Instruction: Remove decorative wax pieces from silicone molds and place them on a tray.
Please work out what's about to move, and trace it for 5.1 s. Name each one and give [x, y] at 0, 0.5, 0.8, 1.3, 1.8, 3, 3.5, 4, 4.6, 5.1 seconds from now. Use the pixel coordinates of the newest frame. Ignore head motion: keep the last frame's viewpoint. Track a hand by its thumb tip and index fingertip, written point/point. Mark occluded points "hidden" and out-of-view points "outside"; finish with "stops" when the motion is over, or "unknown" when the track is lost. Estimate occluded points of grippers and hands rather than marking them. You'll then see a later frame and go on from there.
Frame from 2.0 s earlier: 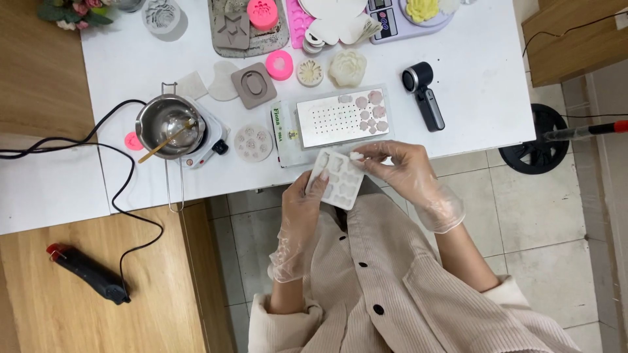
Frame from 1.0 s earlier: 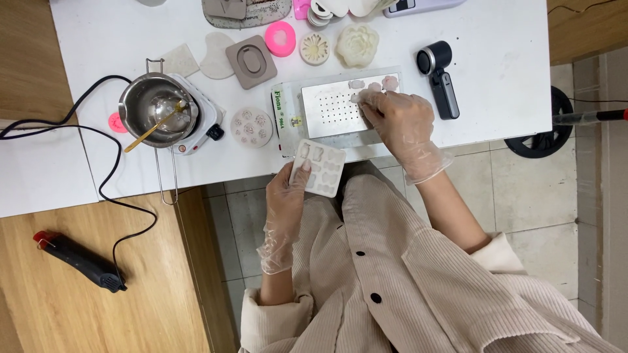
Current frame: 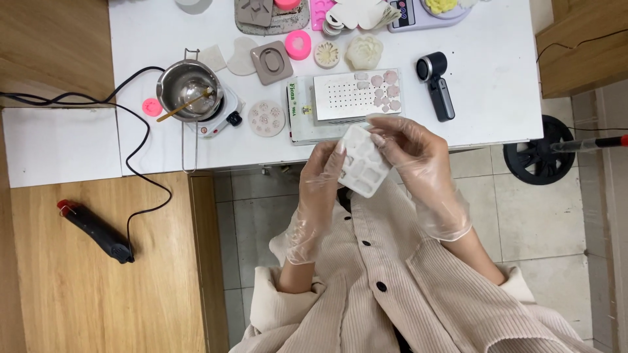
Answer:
white square silicone mold: [362, 161] [361, 172] [368, 175] [385, 169] [372, 166] [383, 177] [379, 170] [378, 171] [402, 164] [358, 123]
left hand: [341, 149]/[348, 147] [344, 149]/[350, 152] [351, 154]/[357, 154] [358, 150]/[367, 153] [356, 144]/[367, 152] [375, 156]/[373, 159] [373, 155]/[373, 155] [367, 152]/[372, 156] [350, 149]/[360, 162] [360, 151]/[360, 139]
right hand: [378, 142]/[374, 122] [364, 163]/[368, 134] [367, 165]/[377, 132] [391, 151]/[391, 130] [379, 163]/[387, 139] [384, 176]/[389, 131] [378, 176]/[387, 132] [382, 173]/[385, 127] [409, 148]/[399, 122] [398, 138]/[387, 130]

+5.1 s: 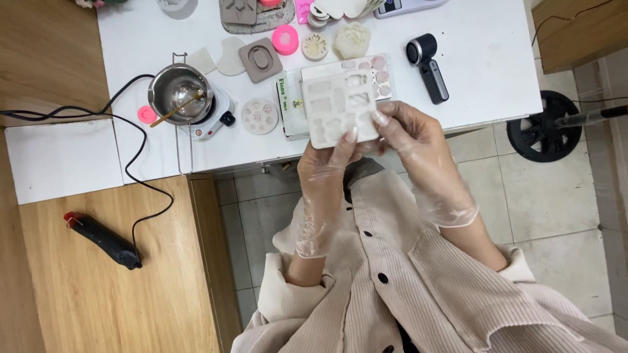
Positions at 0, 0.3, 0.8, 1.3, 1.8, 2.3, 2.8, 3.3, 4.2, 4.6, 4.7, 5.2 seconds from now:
white square silicone mold: [341, 105] [356, 122] [345, 117] [350, 122] [353, 124] [362, 123] [358, 121] [358, 121] [366, 124] [364, 127] [361, 125] [368, 134]
left hand: [344, 133]/[345, 122] [358, 135]/[358, 120] [369, 131]/[363, 111] [374, 139]/[367, 119] [381, 143]/[372, 123] [385, 142]/[379, 123] [382, 135]/[371, 115] [380, 137]/[372, 118] [384, 137]/[377, 114] [379, 138]/[374, 116] [377, 135]/[373, 115] [382, 145]/[381, 128]
right hand: [381, 116]/[372, 110] [397, 116]/[387, 117] [381, 140]/[403, 98] [394, 143]/[403, 94] [397, 146]/[393, 100] [401, 145]/[414, 91] [423, 104]/[413, 94] [406, 117]/[393, 119] [415, 109]/[389, 132] [412, 116]/[387, 138] [411, 115]/[386, 134] [416, 149]/[395, 140]

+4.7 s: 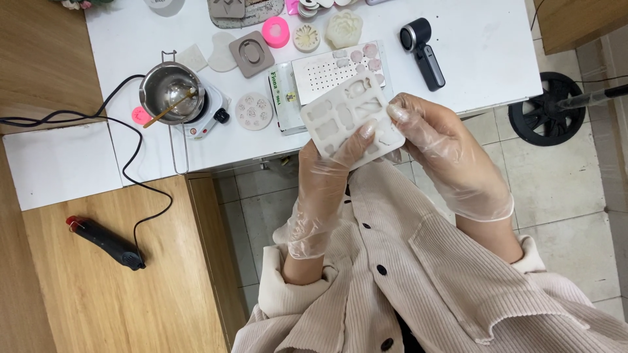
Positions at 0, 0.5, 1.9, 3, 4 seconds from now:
white square silicone mold: [352, 122] [360, 131] [349, 131] [356, 141] [357, 159]
left hand: [368, 132]/[364, 111] [373, 141]/[373, 124] [362, 140]/[363, 126] [366, 147]/[368, 134] [365, 173]/[370, 159]
right hand: [401, 110]/[378, 130] [409, 144]/[388, 136] [396, 157]/[394, 132] [394, 151]/[389, 113] [389, 173]/[379, 132]

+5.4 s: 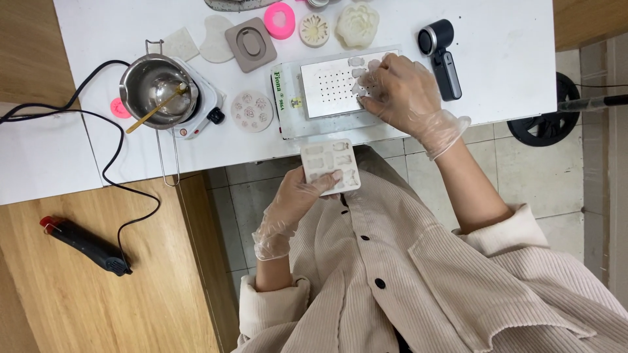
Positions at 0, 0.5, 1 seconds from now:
right hand: [363, 102]/[367, 76] [372, 90]/[379, 71] [381, 89]/[385, 71]

